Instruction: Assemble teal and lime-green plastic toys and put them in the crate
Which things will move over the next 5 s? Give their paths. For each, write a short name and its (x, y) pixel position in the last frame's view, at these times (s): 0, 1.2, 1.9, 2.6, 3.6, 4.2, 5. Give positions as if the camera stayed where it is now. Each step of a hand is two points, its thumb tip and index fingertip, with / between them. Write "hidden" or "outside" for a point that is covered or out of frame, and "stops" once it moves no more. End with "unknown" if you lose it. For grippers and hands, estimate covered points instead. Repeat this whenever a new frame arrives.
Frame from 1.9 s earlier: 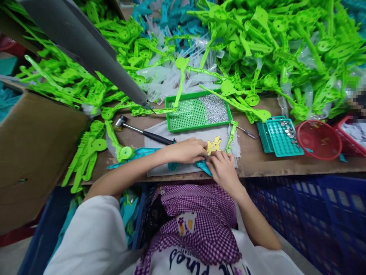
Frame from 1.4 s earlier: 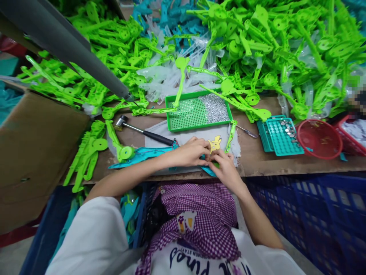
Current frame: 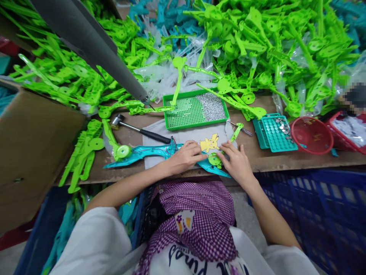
teal plastic bow body: (168, 151) (170, 151) (170, 151) (169, 150) (163, 150) (170, 161) (169, 161)
left hand: (201, 158)/(207, 158) (202, 158)/(204, 162) (200, 158)/(206, 161) (200, 158)/(207, 161) (191, 154)/(199, 158) (193, 150)/(198, 158) (194, 148)/(198, 155)
right hand: (219, 154)/(217, 148) (219, 154)/(217, 148) (223, 155)/(218, 147) (223, 155)/(219, 149) (210, 165)/(206, 160) (210, 164)/(207, 161) (237, 158)/(231, 149)

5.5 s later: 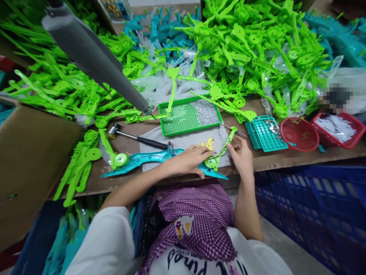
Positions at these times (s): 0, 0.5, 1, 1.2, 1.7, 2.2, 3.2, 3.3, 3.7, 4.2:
clear plastic blade insert: hidden hidden hidden hidden hidden hidden hidden hidden (224, 111) (245, 149)
left hand: (206, 175)/(215, 154) (209, 172)/(214, 152) (209, 173)/(214, 152) (209, 173)/(214, 152) (205, 170)/(212, 147) (207, 173)/(212, 151) (205, 171)/(211, 150) (205, 171)/(212, 150) (206, 171)/(212, 150) (210, 171)/(214, 149)
right hand: (228, 146)/(234, 139) (226, 138)/(227, 142) (227, 140)/(228, 144) (229, 141)/(229, 146) (236, 147)/(235, 148) (235, 141)/(231, 141) (190, 86)/(189, 81) (189, 82)/(188, 79) (241, 102)/(231, 96) (249, 159)/(245, 157)

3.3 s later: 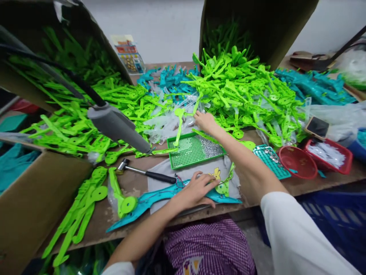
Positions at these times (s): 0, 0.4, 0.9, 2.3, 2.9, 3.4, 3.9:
clear plastic blade insert: hidden (230, 149) (253, 180) (235, 173) stops
left hand: (216, 207)/(220, 182) (217, 206)/(220, 181) (222, 207)/(223, 181) (231, 199)/(226, 178) (206, 182)/(209, 178) (213, 186)/(217, 182) (213, 187)/(218, 181)
right hand: (195, 119)/(193, 116) (245, 143)/(234, 136) (258, 191)/(253, 189) (230, 181)/(235, 186) (236, 182)/(238, 187) (239, 171)/(239, 168) (240, 169)/(239, 164)

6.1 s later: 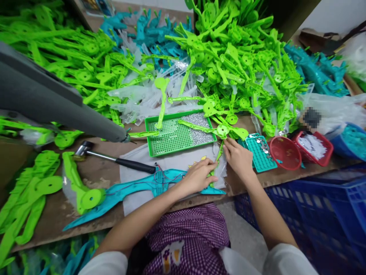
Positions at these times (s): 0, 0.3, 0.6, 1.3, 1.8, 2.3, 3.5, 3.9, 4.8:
clear plastic blade insert: (222, 164) (222, 163) (222, 164) (223, 167) (223, 167) (225, 171) (223, 168) stops
lime-green bow limb cover: (205, 129) (205, 129) (205, 129) (251, 131) (233, 162) (219, 163) (216, 161) stops
left hand: (217, 178)/(220, 164) (217, 178)/(219, 163) (217, 179)/(219, 163) (220, 175)/(216, 149) (221, 178)/(220, 177) (216, 174)/(214, 175) (215, 172)/(213, 170) stops
right hand: (225, 145)/(223, 139) (224, 145)/(223, 139) (226, 147)/(224, 139) (247, 135)/(240, 131) (239, 160)/(241, 150) (223, 153)/(224, 140) (221, 147)/(219, 136) (221, 146)/(218, 136) (221, 143)/(217, 136)

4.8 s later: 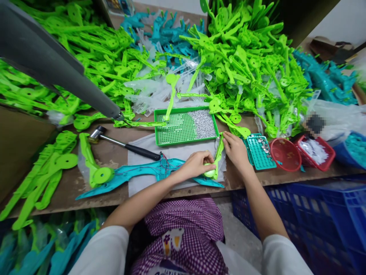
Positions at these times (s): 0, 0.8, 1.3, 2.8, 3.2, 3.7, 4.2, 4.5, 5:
clear plastic blade insert: (222, 161) (222, 159) (222, 160) (224, 160) (225, 164) (222, 163) (221, 161) (218, 150) (212, 155)
left hand: (216, 167)/(213, 164) (213, 169)/(218, 160) (212, 172)/(217, 164) (223, 163)/(222, 154) (226, 153)/(226, 152) (226, 157)/(221, 157) (211, 167)/(212, 160) (210, 165)/(208, 164) (207, 165)/(208, 164)
right hand: (223, 139)/(220, 133) (223, 135)/(224, 133) (220, 136)/(224, 139) (227, 136)/(226, 136) (227, 137)/(226, 138) (223, 138)/(222, 141) (219, 133)/(222, 136) (213, 160)/(209, 154) (216, 173)/(207, 163)

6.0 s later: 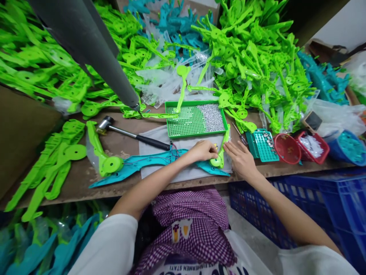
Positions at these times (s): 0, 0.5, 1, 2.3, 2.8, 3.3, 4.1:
lime-green bow limb cover: (224, 145) (223, 149) (226, 136) (222, 147) (224, 145) (224, 145) (220, 159)
gray electric screwdriver: (91, 47) (91, 47) (129, 69) (247, 69) (262, 94) (260, 98) (206, 81)
right hand: (232, 157)/(220, 147) (236, 140)/(227, 132) (126, 84)/(125, 74) (242, 73)/(223, 77) (259, 94)/(244, 97) (257, 99)/(244, 103) (203, 81)/(192, 88)

